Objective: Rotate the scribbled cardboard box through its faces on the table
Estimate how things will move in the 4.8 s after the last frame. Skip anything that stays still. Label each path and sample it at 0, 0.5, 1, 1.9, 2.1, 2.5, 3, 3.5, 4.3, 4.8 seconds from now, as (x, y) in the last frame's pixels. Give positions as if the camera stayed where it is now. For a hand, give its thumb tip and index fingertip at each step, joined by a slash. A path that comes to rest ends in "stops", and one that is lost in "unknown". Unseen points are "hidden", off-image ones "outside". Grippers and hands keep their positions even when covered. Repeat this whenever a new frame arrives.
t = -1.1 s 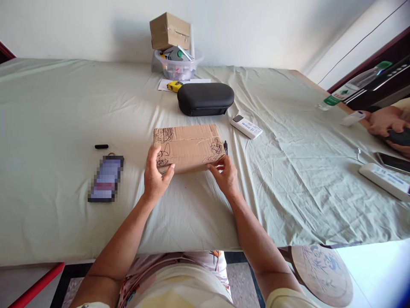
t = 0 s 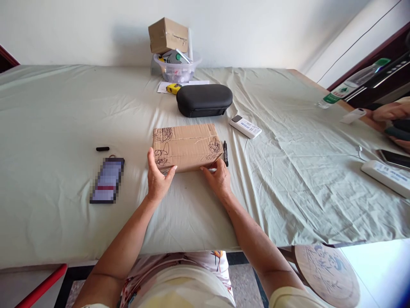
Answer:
black marker pen: (225, 153) (225, 153) (225, 153) (219, 164) (222, 160) (214, 166) (184, 178) (198, 170) (226, 150) (228, 152)
left hand: (175, 165)/(148, 147) (169, 166)/(156, 154) (172, 166)/(153, 148) (173, 161)/(162, 146) (173, 161)/(162, 146) (175, 162)/(162, 145) (176, 162)/(162, 145) (177, 164)/(162, 145) (148, 164)/(139, 145) (98, 185)/(86, 185)
right hand: (202, 166)/(210, 167) (207, 166)/(210, 164) (209, 166)/(211, 162) (218, 164)/(218, 160) (220, 162)/(223, 158) (222, 176)/(222, 170) (190, 188)/(186, 184) (202, 183)/(197, 177) (221, 162)/(224, 154) (226, 158)/(227, 148)

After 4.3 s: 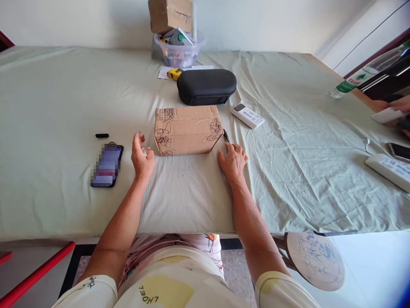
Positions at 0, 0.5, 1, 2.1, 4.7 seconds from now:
smartphone with lit screen: (108, 165) (109, 164) hidden (157, 156) (109, 167)
left hand: (148, 151)/(138, 131) (100, 170)/(89, 170) unknown
right hand: (220, 152)/(224, 144) (226, 147)/(228, 137) (229, 148)/(226, 142) (172, 187)/(169, 177) (194, 162)/(193, 167)

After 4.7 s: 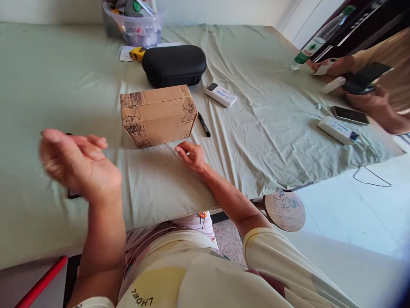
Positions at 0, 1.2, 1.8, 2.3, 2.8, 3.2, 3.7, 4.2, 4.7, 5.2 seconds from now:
scribbled cardboard box: (158, 115) (157, 120) (166, 117) (161, 117) (155, 113) (167, 109) (166, 110) (163, 112) (158, 113) (154, 113)
left hand: (40, 138)/(75, 146) (129, 137)/(124, 130) (163, 151)/(163, 136) (155, 144)/(154, 133) (143, 141)/(141, 128) (151, 142)/(147, 133) (151, 148)/(151, 140) (150, 147)/(151, 142) (164, 145)/(133, 128) (167, 148)/(126, 126)
right hand: (174, 148)/(175, 154) (190, 133)/(190, 126) (167, 158)/(157, 143) (190, 132)/(192, 120) (185, 133)/(187, 129) (190, 135)/(194, 120) (180, 143)/(185, 120) (177, 150)/(179, 130) (173, 152)/(176, 131) (167, 160)/(164, 138)

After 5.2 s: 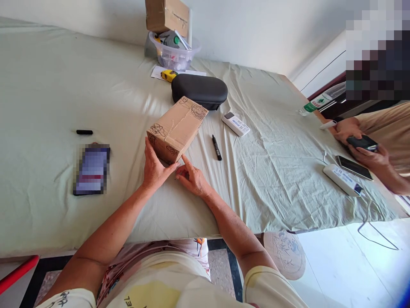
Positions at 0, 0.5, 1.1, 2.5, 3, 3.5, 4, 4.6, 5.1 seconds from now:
scribbled cardboard box: (177, 130) (193, 137) (191, 141) (179, 134) (179, 137) (179, 135) (174, 134) stops
left hand: (179, 163)/(147, 136) (181, 167)/(159, 138) (171, 167)/(156, 131) (150, 142)/(153, 145) (156, 147)/(147, 132) (173, 160)/(178, 143) (181, 159)/(188, 148) (168, 149)/(159, 136) (162, 147)/(146, 130)
right hand: (177, 176)/(179, 153) (188, 174)/(186, 156) (210, 155)/(229, 137) (206, 156)/(208, 157) (206, 154)/(210, 144) (200, 157)/(199, 145) (192, 160)/(191, 150) (201, 157)/(199, 145) (194, 161)/(197, 160)

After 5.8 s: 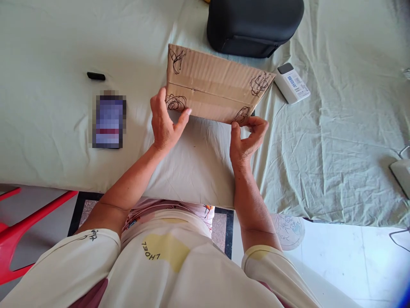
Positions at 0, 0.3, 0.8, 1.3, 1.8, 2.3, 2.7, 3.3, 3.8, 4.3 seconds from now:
scribbled cardboard box: (216, 85) (221, 87) (203, 84) (219, 82) (226, 74) (199, 86) (199, 89) (210, 83) (212, 84) (216, 73)
left hand: (189, 109)/(167, 86) (197, 121)/(166, 82) (196, 122)/(163, 75) (200, 124)/(181, 90) (198, 126)/(192, 103) (151, 98)/(151, 82) (159, 100)/(166, 86) (198, 126)/(197, 95) (190, 119)/(193, 99) (175, 105)/(178, 87)
right hand: (234, 124)/(243, 116) (232, 128)/(250, 119) (217, 136)/(227, 134) (220, 132)/(246, 122) (242, 120)/(252, 116) (218, 130)/(243, 102) (221, 128)/(229, 112) (198, 145)/(200, 121) (233, 122)/(247, 103) (231, 124)/(233, 111)

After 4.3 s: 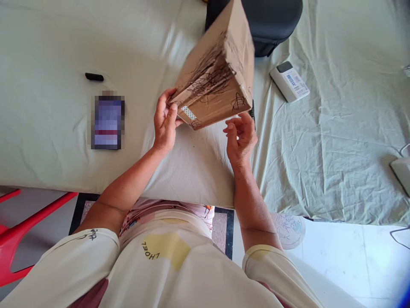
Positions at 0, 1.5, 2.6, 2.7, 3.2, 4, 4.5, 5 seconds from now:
scribbled cardboard box: (215, 73) (240, 92) (221, 82) (216, 87) (213, 87) (208, 85) (224, 91) (219, 86)
left hand: (174, 105)/(177, 87) (203, 137)/(191, 91) (174, 100)/(181, 94) (180, 105)/(178, 86) (205, 129)/(205, 100) (202, 125)/(202, 98) (215, 135)/(210, 108) (209, 134)/(207, 108)
right hand: (230, 125)/(232, 111) (246, 132)/(304, 99) (243, 122)/(256, 104) (244, 122)/(252, 106) (222, 126)/(238, 104) (229, 125)/(237, 105) (204, 142)/(200, 123) (224, 130)/(223, 114)

